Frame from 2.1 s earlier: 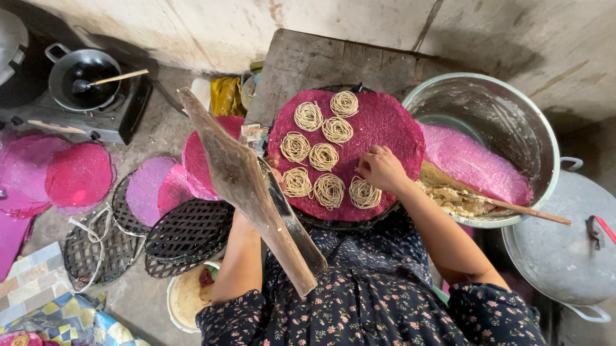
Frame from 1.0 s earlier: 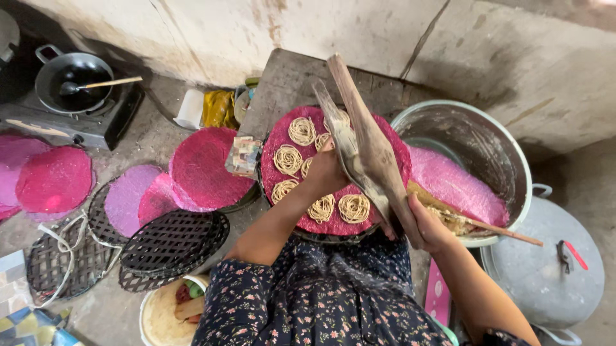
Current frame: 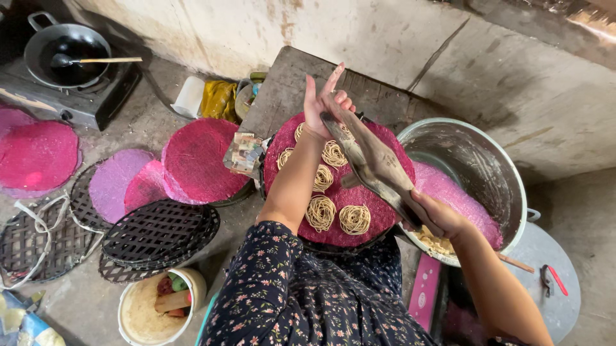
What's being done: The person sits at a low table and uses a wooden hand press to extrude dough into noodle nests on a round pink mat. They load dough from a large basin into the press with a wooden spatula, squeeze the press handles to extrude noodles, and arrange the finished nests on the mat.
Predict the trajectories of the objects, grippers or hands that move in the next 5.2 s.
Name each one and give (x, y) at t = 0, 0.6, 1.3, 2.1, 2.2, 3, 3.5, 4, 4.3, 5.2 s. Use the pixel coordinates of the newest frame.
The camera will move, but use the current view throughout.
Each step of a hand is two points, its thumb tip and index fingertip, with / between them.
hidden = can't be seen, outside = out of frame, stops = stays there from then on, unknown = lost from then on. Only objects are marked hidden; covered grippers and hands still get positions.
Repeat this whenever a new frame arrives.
wooden press plunger with handles: (383, 161) (385, 173) (383, 186) (399, 170) (405, 171) (392, 184) (399, 185) (386, 184) (397, 194) (408, 163)
wooden press barrel with handles: (366, 173) (365, 181) (363, 192) (377, 167) (382, 168) (375, 190) hidden hidden hidden (387, 161)
left hand: (303, 75)/(342, 62) (296, 80)/(336, 64) (300, 90)/(345, 80) (355, 171)/(347, 172) (354, 172)/(346, 170) (326, 95)/(360, 88) (325, 89)/(360, 81) (312, 88)/(348, 79) (342, 105)/(384, 116) (375, 175)/(381, 158)
right hand: (413, 192)/(397, 219) (423, 209)/(413, 224) (419, 223)/(410, 236) (424, 214)/(412, 224) (428, 216)/(414, 224) (426, 214)/(421, 221) (436, 224)/(433, 217) (420, 223)/(420, 215) (431, 234)/(422, 224) (427, 211)/(416, 215)

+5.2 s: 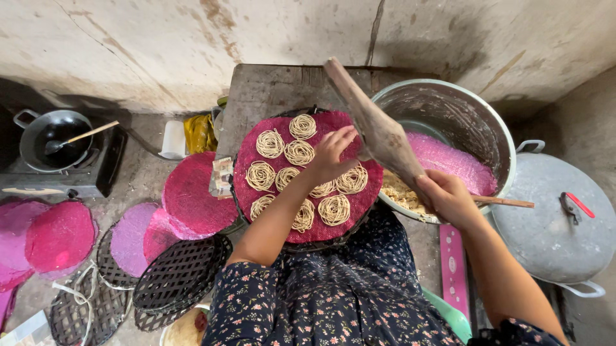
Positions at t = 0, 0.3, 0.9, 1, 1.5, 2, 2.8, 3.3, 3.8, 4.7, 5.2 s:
wooden press plunger with handles: (386, 137) (298, 161) (218, 220) (240, 207) (393, 176) (507, 178) (384, 170) (373, 175) (384, 185) (394, 205) (386, 190)
wooden press barrel with handles: (366, 142) (325, 175) (256, 231) (272, 224) (381, 172) (367, 178) (290, 156) (277, 165) (297, 165) (405, 167) (388, 145)
long wooden spatula: (478, 200) (478, 200) (478, 200) (478, 200) (478, 200) (478, 200) (440, 188) (381, 171) (418, 185) (533, 160) (570, 165)
left hand: (361, 160)/(362, 141) (309, 161)/(301, 158) (242, 201)/(232, 202) (260, 198)/(248, 198) (366, 178)/(361, 168) (372, 192)/(381, 172) (327, 165)/(319, 139) (317, 174)/(310, 150) (333, 178)/(325, 148) (391, 166)/(394, 159) (381, 151)/(379, 147)
right hand: (419, 178)/(412, 186) (360, 161)/(358, 158) (372, 151)/(362, 150) (360, 151)/(354, 143) (377, 186)/(385, 168) (603, 180)/outside (439, 195)/(438, 191) (383, 181)/(383, 182) (415, 201)/(409, 197) (479, 159)/(473, 141) (503, 140)/(509, 134)

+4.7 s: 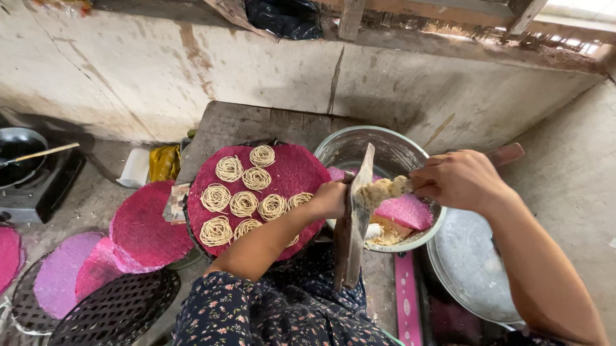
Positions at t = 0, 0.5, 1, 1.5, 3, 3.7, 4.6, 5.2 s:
wooden press plunger with handles: (349, 240) (344, 227) (343, 241) (349, 237) (365, 228) (361, 240) (339, 234) (344, 189)
wooden press barrel with handles: (360, 204) (347, 184) (355, 195) (337, 187) (346, 182) (353, 188) (279, 172) (289, 199)
long wooden spatula: (438, 176) (456, 170) (399, 188) (417, 191) (393, 208) (407, 203) (401, 236) (401, 236)
left hand: (347, 202)/(350, 195) (340, 189)/(338, 185) (344, 198)/(343, 193) (337, 190)/(335, 186) (350, 180)/(346, 171) (357, 193)/(356, 183) (306, 196)/(310, 175) (295, 207)/(296, 189)
right hand: (418, 193)/(413, 178) (434, 176)/(439, 172) (380, 195)/(379, 188) (415, 198)/(420, 185) (402, 216)/(409, 217) (402, 206)/(409, 202) (378, 226)/(326, 232) (332, 222)/(350, 165)

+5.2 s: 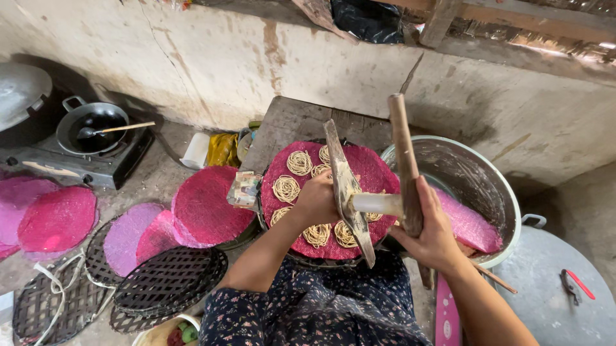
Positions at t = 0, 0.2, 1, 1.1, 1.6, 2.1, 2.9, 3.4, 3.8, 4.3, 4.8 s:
wooden press plunger with handles: (410, 197) (387, 205) (208, 236) (218, 234) (408, 198) (426, 182) (416, 198) (402, 202) (406, 217) (426, 197) (394, 160)
wooden press barrel with handles: (347, 199) (345, 206) (359, 204) (361, 203) (370, 201) (398, 190) (387, 195) (375, 199) (380, 213) (398, 190) (376, 171)
left hand: (352, 208)/(356, 190) (347, 219)/(344, 203) (234, 234)/(225, 217) (242, 233)/(234, 216) (343, 154)/(376, 134) (342, 100)/(369, 109) (325, 114)/(345, 127) (312, 115)/(334, 130) (386, 178)/(391, 194) (383, 185)/(376, 186) (313, 81)/(349, 72)
right hand: (391, 228)/(422, 174) (370, 244)/(390, 192) (388, 185)/(389, 189) (392, 179)/(395, 178) (436, 257)/(393, 227) (459, 228)/(425, 222) (445, 249)/(430, 229) (434, 258)/(421, 237) (435, 264)/(424, 240) (443, 248)/(435, 222) (421, 196)/(407, 201)

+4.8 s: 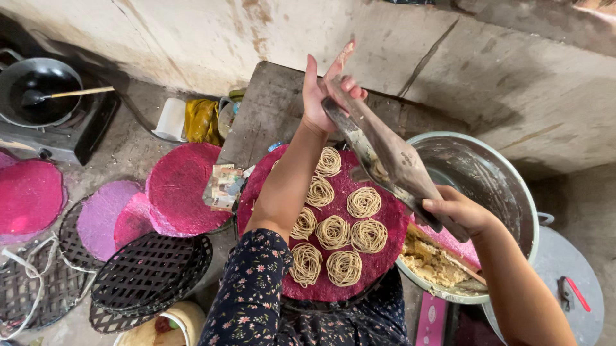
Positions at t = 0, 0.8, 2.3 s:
wooden press plunger with handles: (400, 160) (393, 162) (429, 166)
wooden press barrel with handles: (377, 171) (369, 165) (406, 161)
left hand: (305, 54)/(352, 41) (290, 68)/(329, 50) (358, 164)/(357, 145)
right hand: (427, 204)/(409, 201) (419, 208)/(420, 184) (433, 215)/(428, 210)

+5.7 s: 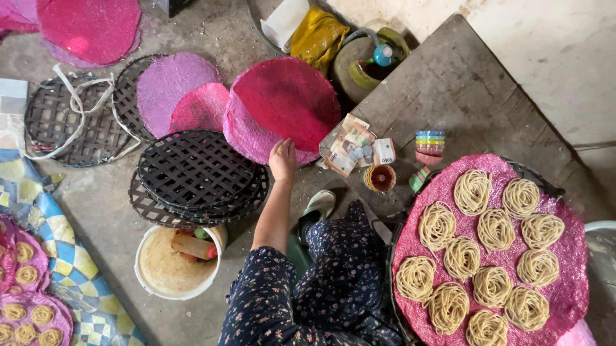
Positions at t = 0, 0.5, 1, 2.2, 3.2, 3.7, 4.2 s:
wooden press plunger with handles: hidden hidden hidden outside outside outside (502, 291)
wooden press barrel with handles: hidden hidden hidden outside outside (527, 330) (473, 285)
round dark pink mat: (287, 104) (249, 116) (348, 100) (443, 214) (434, 212) (450, 231) (450, 231)
left hand: (293, 137)/(288, 132) (222, 97)/(213, 78) (423, 100)/(448, 44) (402, 296)/(416, 277) (415, 286)/(435, 285) (441, 313)/(472, 277) (496, 111)/(578, 128)

